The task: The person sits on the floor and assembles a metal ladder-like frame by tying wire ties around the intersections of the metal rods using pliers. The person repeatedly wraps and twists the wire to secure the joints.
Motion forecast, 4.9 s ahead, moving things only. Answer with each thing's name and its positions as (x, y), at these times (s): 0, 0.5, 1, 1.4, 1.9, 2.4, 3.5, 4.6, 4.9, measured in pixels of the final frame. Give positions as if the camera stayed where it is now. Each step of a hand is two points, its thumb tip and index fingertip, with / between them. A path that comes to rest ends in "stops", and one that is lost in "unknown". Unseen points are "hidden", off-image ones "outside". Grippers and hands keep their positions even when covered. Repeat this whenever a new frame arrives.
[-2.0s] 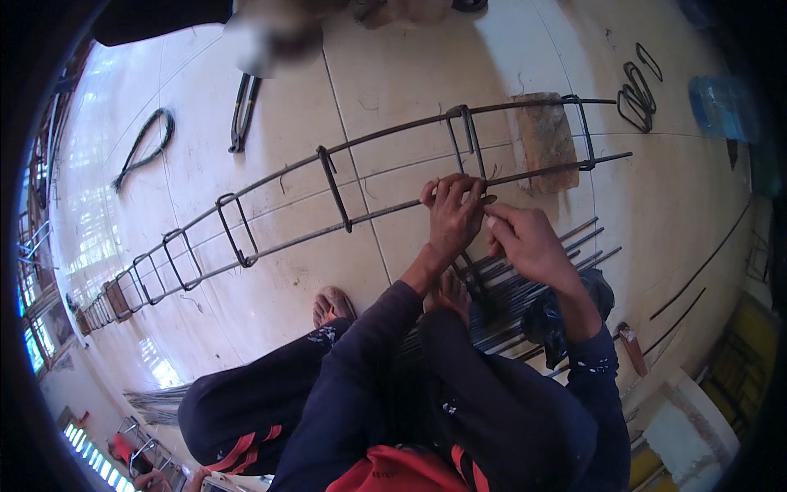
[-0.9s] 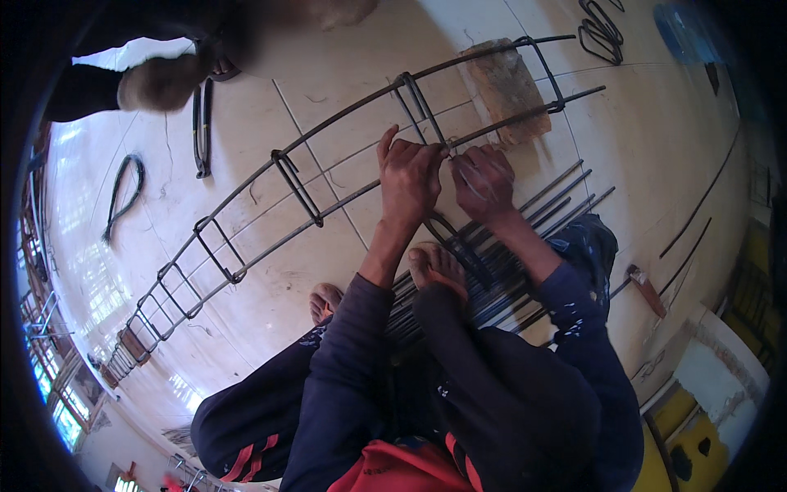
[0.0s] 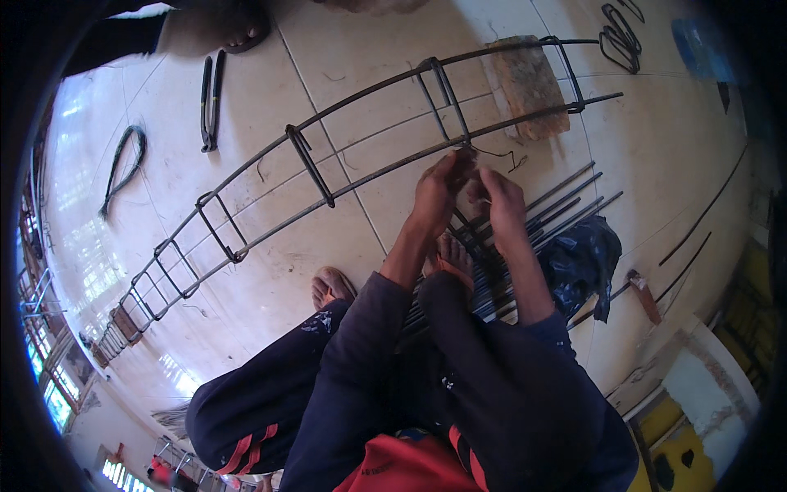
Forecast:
long steel pincer pliers: (471, 232) (473, 243) (458, 217) (463, 183) (463, 179) (463, 177) (499, 195) (490, 198) (483, 197)
thin tie wire piece: (482, 153) (471, 148) (465, 148) (462, 151) (461, 153) (461, 153) (467, 152) stops
left hand: (447, 155)/(465, 153) (461, 150)/(488, 154) (459, 151)/(469, 160) (465, 157)/(459, 150) (462, 159)/(458, 151) (462, 159)/(457, 151) (460, 163)/(458, 153) (468, 170)/(458, 152) (439, 162)/(452, 163)
right hand: (481, 170)/(469, 183) (480, 268)/(487, 239) (461, 234)/(470, 221) (461, 205)/(468, 197) (464, 204)/(469, 196) (467, 204)/(472, 196) (503, 250)/(499, 219) (493, 238)/(490, 248) (483, 231)/(480, 248)

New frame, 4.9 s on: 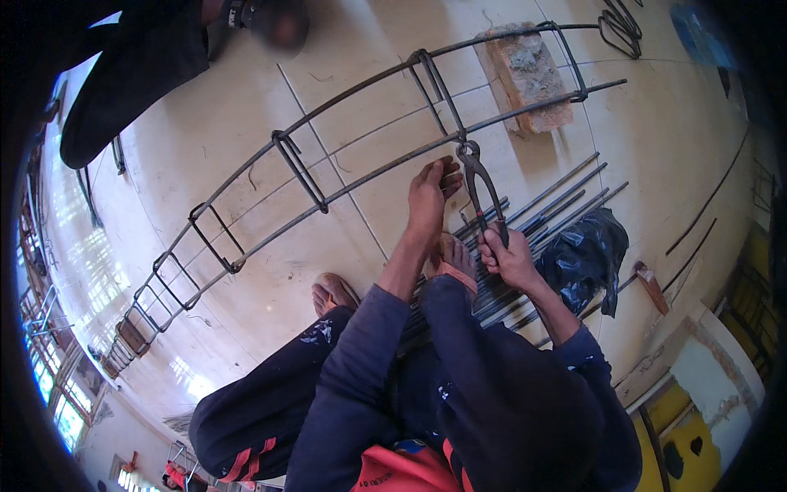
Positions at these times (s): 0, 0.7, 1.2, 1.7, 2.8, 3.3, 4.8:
long steel pincer pliers: (483, 194) (498, 196) (514, 196) (513, 188) (495, 198) (492, 197) (524, 199)
thin tie wire piece: (464, 141) (469, 138) (478, 134) (480, 135) (472, 143) stops
left hand: (436, 159)/(449, 158) (461, 147)/(495, 147) (517, 150)/(518, 166) (442, 131)/(459, 128) (453, 127)/(466, 131) (460, 151)/(496, 155) (522, 151)/(516, 158)
right hand: (486, 228)/(483, 246) (499, 250)/(512, 220) (524, 242)/(533, 207) (528, 240)/(537, 213) (508, 234)/(483, 239) (518, 231)/(494, 243) (547, 242)/(553, 224)

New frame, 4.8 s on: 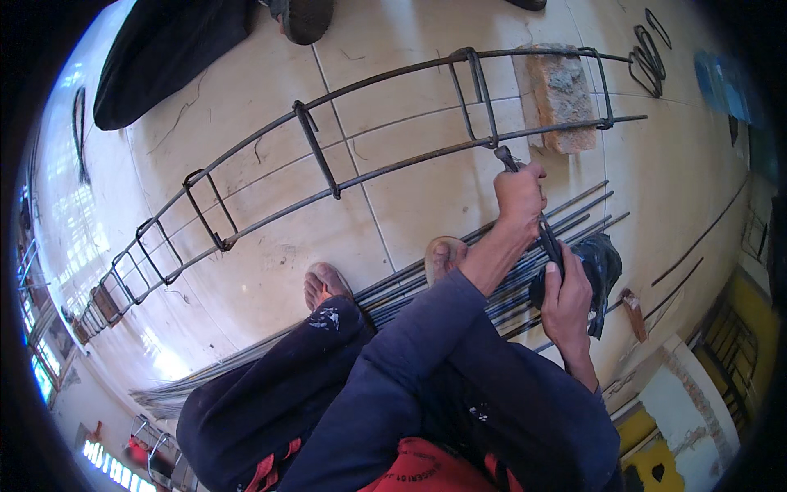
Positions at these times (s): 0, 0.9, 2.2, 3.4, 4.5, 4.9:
long steel pincer pliers: (537, 215) (527, 221) (521, 216) (527, 214) (531, 215) (503, 219)
left hand: (541, 167)/(535, 174) (523, 155)/(514, 170) (523, 168)/(528, 187) (545, 184)/(530, 200) (540, 177)/(534, 199) (533, 186)/(516, 201)
right hand: (556, 261)/(562, 244) (546, 273)/(543, 250) (539, 251)/(522, 280) (553, 254)/(542, 282) (548, 274)/(538, 283) (512, 264)/(491, 284)

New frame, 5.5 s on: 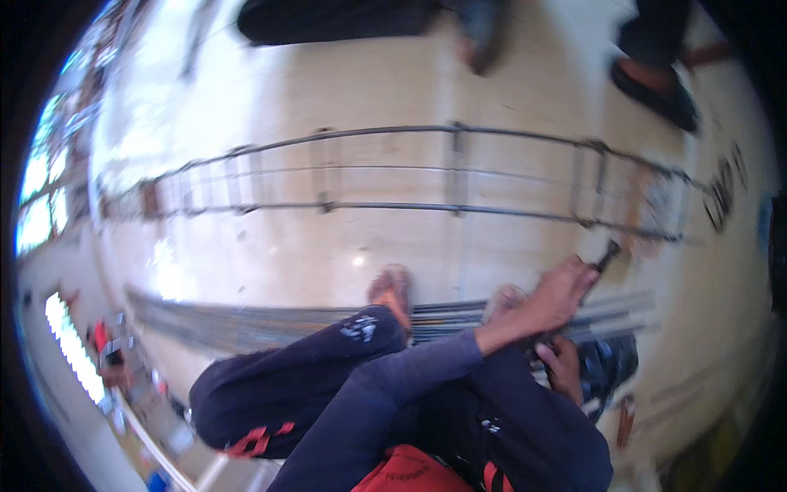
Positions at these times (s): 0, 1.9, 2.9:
long steel pincer pliers: (577, 292) (473, 256) (470, 254)
ladder-like rebar frame: (456, 170) (456, 170) (298, 141)
left hand: (592, 277)/(586, 280) (413, 234)/(407, 232) (421, 257)/(418, 242)
right hand: (538, 351)/(534, 343) (491, 292)/(504, 284) (490, 290)/(500, 281)

